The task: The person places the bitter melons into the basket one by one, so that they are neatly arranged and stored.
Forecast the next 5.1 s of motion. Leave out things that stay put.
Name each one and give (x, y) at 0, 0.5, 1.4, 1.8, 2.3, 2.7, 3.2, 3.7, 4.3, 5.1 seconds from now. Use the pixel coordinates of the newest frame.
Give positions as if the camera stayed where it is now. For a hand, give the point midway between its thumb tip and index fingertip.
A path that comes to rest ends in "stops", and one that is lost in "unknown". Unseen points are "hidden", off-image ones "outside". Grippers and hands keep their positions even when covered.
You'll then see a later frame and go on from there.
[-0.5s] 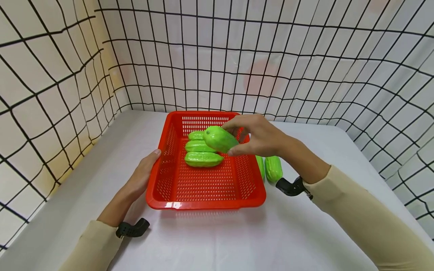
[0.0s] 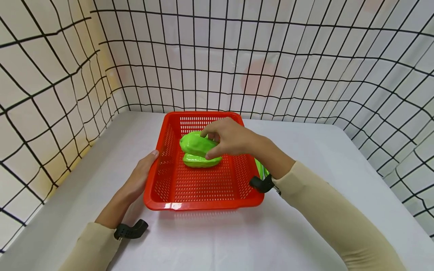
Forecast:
green bitter melon: (198, 145) (193, 157) (197, 166) (200, 171) (199, 171) (198, 174) (197, 172) (201, 172) stops
right hand: (207, 149) (202, 159) (206, 168) (208, 171) (207, 171) (207, 174) (206, 171) (207, 155) (238, 134) (270, 147)

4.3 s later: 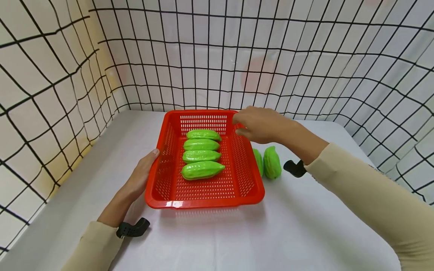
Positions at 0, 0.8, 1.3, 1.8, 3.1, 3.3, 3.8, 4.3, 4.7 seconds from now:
green bitter melon: (272, 163) (272, 163) (272, 163) (269, 165) (274, 154) (273, 149) (267, 141) (240, 144) (222, 153)
right hand: (239, 132) (270, 145) (272, 153) (274, 159) (282, 152) (281, 149) (276, 142) (249, 146) (232, 152)

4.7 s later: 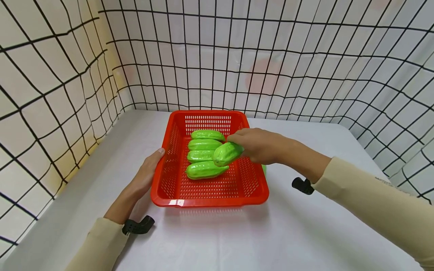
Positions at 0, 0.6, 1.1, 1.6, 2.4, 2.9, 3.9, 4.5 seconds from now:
green bitter melon: (228, 153) (210, 171) (207, 177) (207, 183) (205, 184) (210, 184) stops
green bitter melon: (264, 169) (264, 169) (264, 169) (264, 169) (264, 169) (264, 169) (264, 169) (259, 157)
right hand: (237, 152) (223, 171) (221, 178) (220, 183) (218, 184) (221, 171) (264, 139) (262, 155)

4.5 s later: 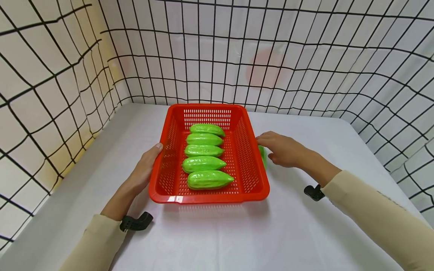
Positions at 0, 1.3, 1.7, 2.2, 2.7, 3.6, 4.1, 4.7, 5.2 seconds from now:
green bitter melon: (262, 155) (270, 158) (278, 153) (281, 137) (268, 129) (224, 147) (211, 168) (204, 181) (200, 187)
right hand: (262, 150) (274, 155) (282, 151) (284, 137) (271, 132) (230, 150) (218, 169) (212, 181) (212, 185)

